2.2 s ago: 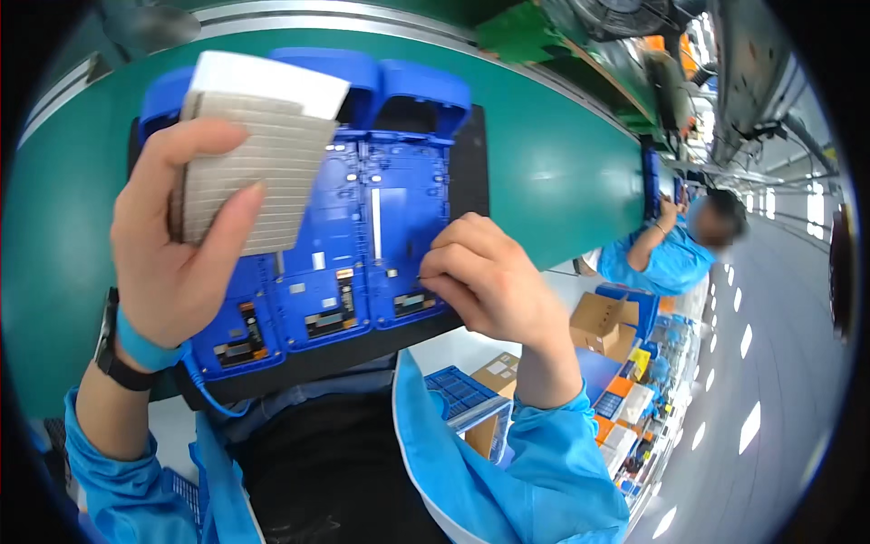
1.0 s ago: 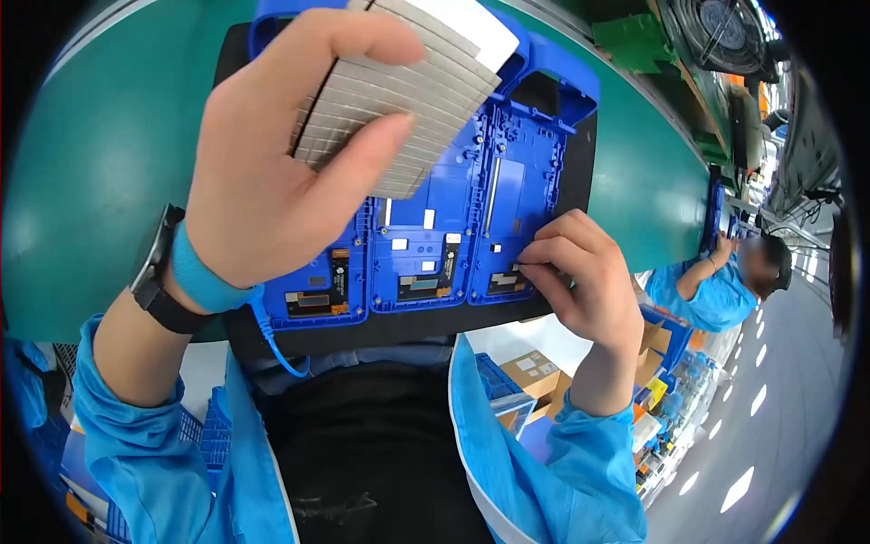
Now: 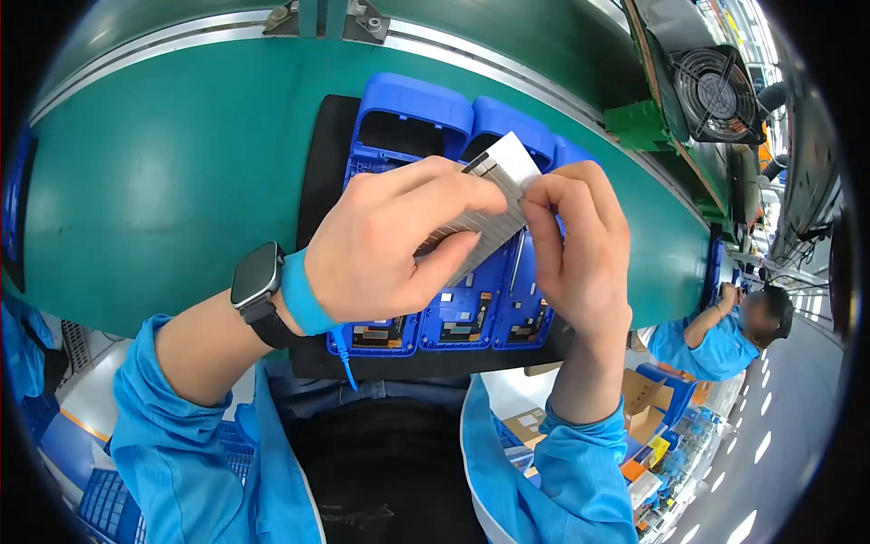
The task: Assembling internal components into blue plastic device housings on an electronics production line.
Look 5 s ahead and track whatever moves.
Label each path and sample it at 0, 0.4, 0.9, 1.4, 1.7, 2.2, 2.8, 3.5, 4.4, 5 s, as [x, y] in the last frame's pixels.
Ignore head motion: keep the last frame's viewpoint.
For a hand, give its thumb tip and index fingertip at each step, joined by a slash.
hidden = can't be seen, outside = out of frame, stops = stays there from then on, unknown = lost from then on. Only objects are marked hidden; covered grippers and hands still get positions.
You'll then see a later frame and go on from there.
sheet of grey foam pads: [489, 204] [477, 182] [463, 169] [458, 173] [466, 170] [469, 170] [495, 176] [507, 208] [419, 125] [399, 118]
left hand: [465, 238]/[490, 207] [455, 200]/[472, 154] [449, 190]/[467, 144] [441, 191]/[458, 147] [446, 190]/[465, 148] [449, 188]/[468, 147] [465, 202]/[490, 168] [467, 234]/[497, 213] [406, 148]/[396, 57] [364, 106]/[351, 16]
right hand: [527, 206]/[535, 195] [524, 249]/[531, 239] [471, 302]/[465, 293] [473, 307]/[459, 291] [471, 307]/[470, 299] [483, 321]/[481, 316] [528, 279]/[536, 271] [544, 194]/[548, 195] [406, 317]/[396, 316] [392, 304]/[367, 283]

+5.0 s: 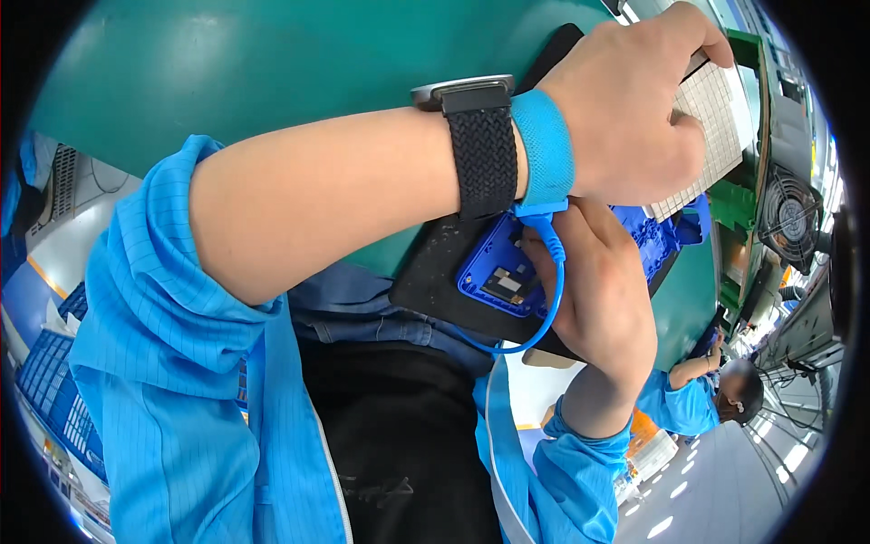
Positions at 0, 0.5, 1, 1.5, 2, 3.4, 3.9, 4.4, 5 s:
sheet of grey foam pads: [710, 129] [706, 127] [711, 136] [720, 125] [600, 374] [292, 6] outside hidden hidden
black tray of blue housings: [585, 228] [585, 228] [585, 228] [585, 228] [592, 242] [653, 325] [729, 352] stops
left hand: [701, 103]/[717, 39] [678, 126]/[703, 62] [682, 135]/[704, 81] [710, 110]/[729, 37] [560, 393]/[608, 323] [297, 108]/[254, 5] [282, 65]/outside unknown
right hand: [534, 249]/[530, 218] [531, 250]/[533, 225] [545, 269]/[552, 259] [574, 338]/[597, 331] [479, 343]/[459, 305] [643, 376]/[639, 374] [655, 286]/[671, 287] [635, 250]/[642, 250] [632, 251]/[633, 251]

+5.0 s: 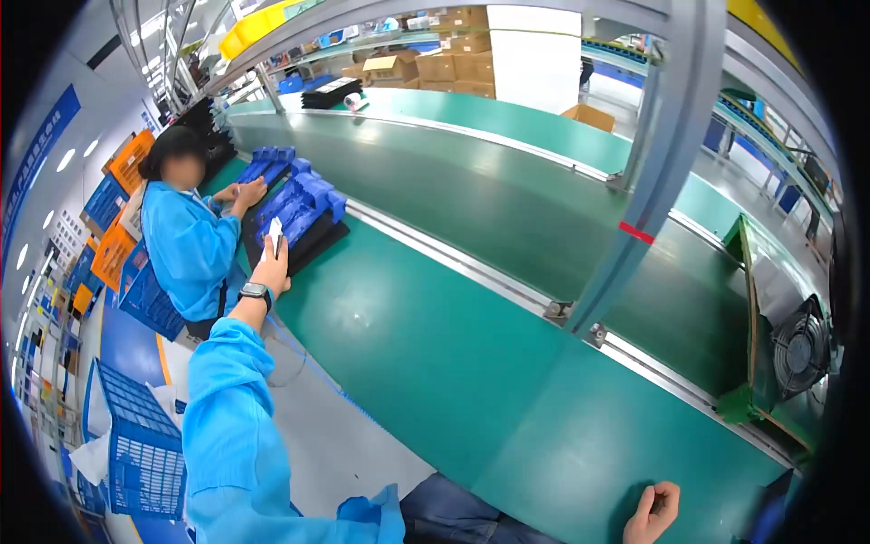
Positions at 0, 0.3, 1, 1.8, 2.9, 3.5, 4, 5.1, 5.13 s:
sheet of grey foam pads: [275, 233] [291, 250] [501, 468] [590, 431] [611, 470] [613, 465] [616, 427] stops
black tray of blue housings: [299, 220] [297, 230] [446, 394] [589, 475] stops
left hand: [283, 280]/[279, 238] [290, 283]/[299, 253] [497, 511]/[524, 484] [558, 467]/[592, 436] [578, 490]/[628, 447] [578, 485]/[625, 437] [581, 450]/[610, 385] [574, 440]/[603, 384] [574, 442]/[606, 391]
right hand: [651, 488]/[655, 488] [646, 488]/[649, 490] [544, 458]/[522, 441] [665, 513]/[676, 497] [625, 469]/[634, 469] [633, 472]/[639, 474] [650, 513]/[652, 510] [635, 529]/[639, 522] [635, 528]/[639, 522]

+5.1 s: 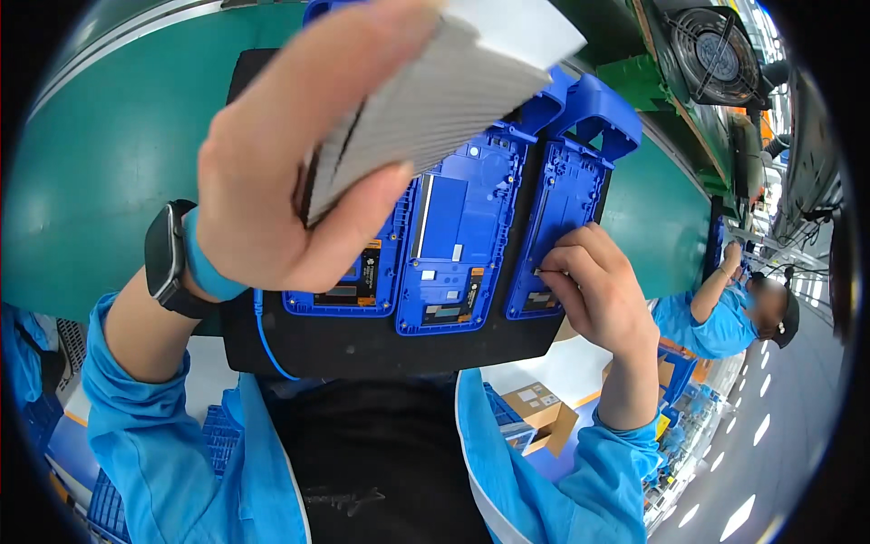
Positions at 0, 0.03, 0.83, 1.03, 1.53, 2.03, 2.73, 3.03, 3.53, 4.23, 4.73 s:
sheet of grey foam pads: [435, 95] [442, 94] [436, 125] [475, 135] [496, 151] [482, 180] [416, 77] [397, 79] [416, 86] [414, 88] [384, 98]
left hand: [350, 159]/outside [353, 165]/outside [359, 212]/outside [375, 229]/[447, 49] [399, 241]/[509, 177] [394, 234]/[507, 140] [390, 149]/outside [389, 143]/outside [401, 149]/outside [403, 151]/outside [385, 170]/outside
right hand: [551, 272]/[555, 264] [550, 272]/[555, 264] [557, 285]/[558, 280] [559, 287]/[564, 277] [511, 180]/[541, 158] [506, 176]/[528, 158] [467, 273]/[461, 267] [464, 278]/[459, 267] [471, 275]/[464, 264] [470, 273]/[468, 266] [485, 288]/[481, 282]

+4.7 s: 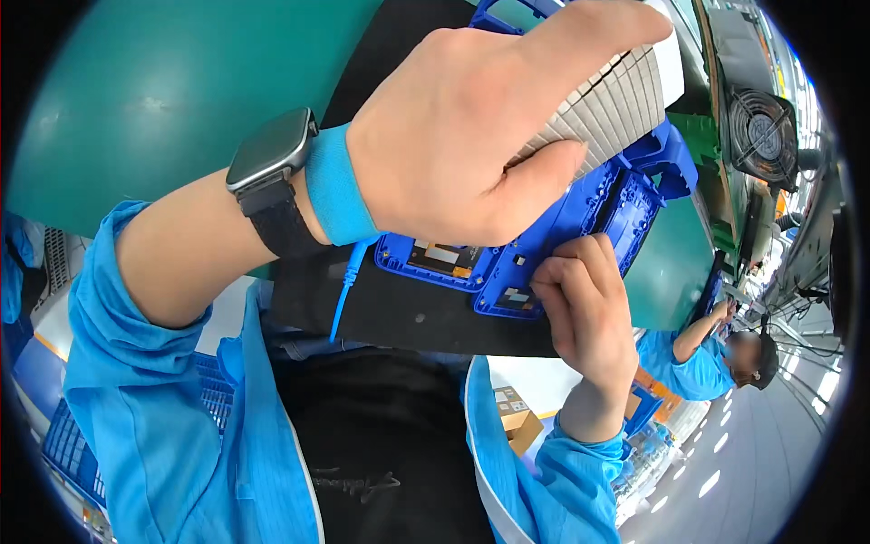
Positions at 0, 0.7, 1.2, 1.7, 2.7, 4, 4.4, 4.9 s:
sheet of grey foam pads: [612, 102] [651, 138] [617, 189] [605, 183] outside outside [371, 76] [574, 324]
black tray of blue housings: [517, 231] [517, 231] [517, 231] [517, 231] [517, 231] [517, 231] [517, 231] [549, 236]
left hand: [556, 153]/[681, 49] [562, 175]/[688, 89] [520, 208]/[640, 124] [539, 205]/[638, 104] unknown
right hand: [542, 283]/[546, 276] [620, 272]/[636, 269] [657, 172]/[689, 171] [639, 141]/[662, 146] [472, 207]/[471, 197] [484, 228]/[485, 223] [622, 246]/[637, 226] [635, 305]/[645, 281]

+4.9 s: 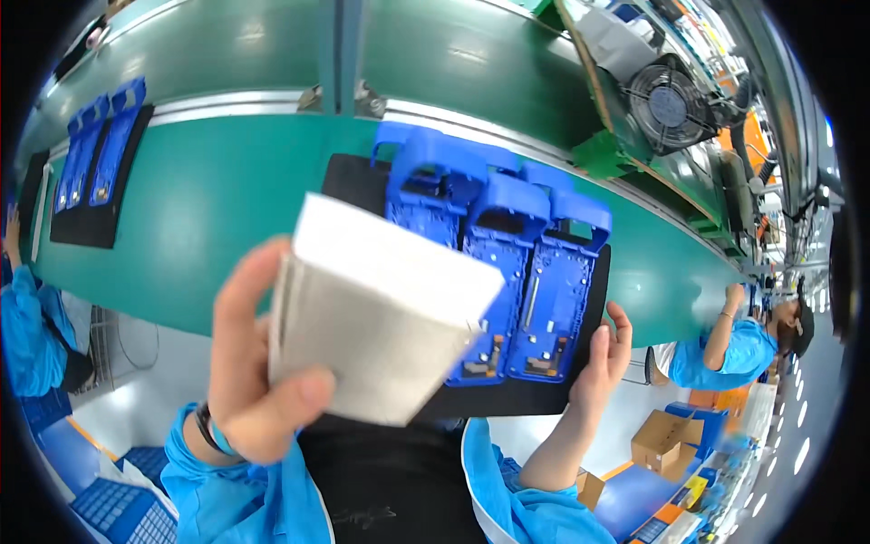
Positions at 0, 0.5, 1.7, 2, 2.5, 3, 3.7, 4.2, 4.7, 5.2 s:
sheet of grey foam pads: [381, 313] [602, 357] [368, 184] [463, 214] [466, 246] [440, 200] [433, 201] [433, 205] hidden hidden
black tray of blue housings: [489, 292] [585, 284] [668, 293] [669, 267] stops
left hand: [327, 392]/[277, 229] [572, 384]/[585, 302] [332, 216]/[333, 142] [418, 242]/[436, 169] [428, 274]/[454, 218] [409, 227]/[418, 162] [410, 222]/[423, 152] [411, 222]/[421, 153] unknown
right hand: [600, 324]/[610, 300] [621, 340]/[632, 319] [671, 362]/[681, 347] [623, 301]/[630, 289] [510, 260]/[517, 254] [531, 276]/[534, 279] [540, 302]/[537, 293] [540, 303]/[538, 292] [551, 312]/[554, 306] [550, 312]/[551, 307]

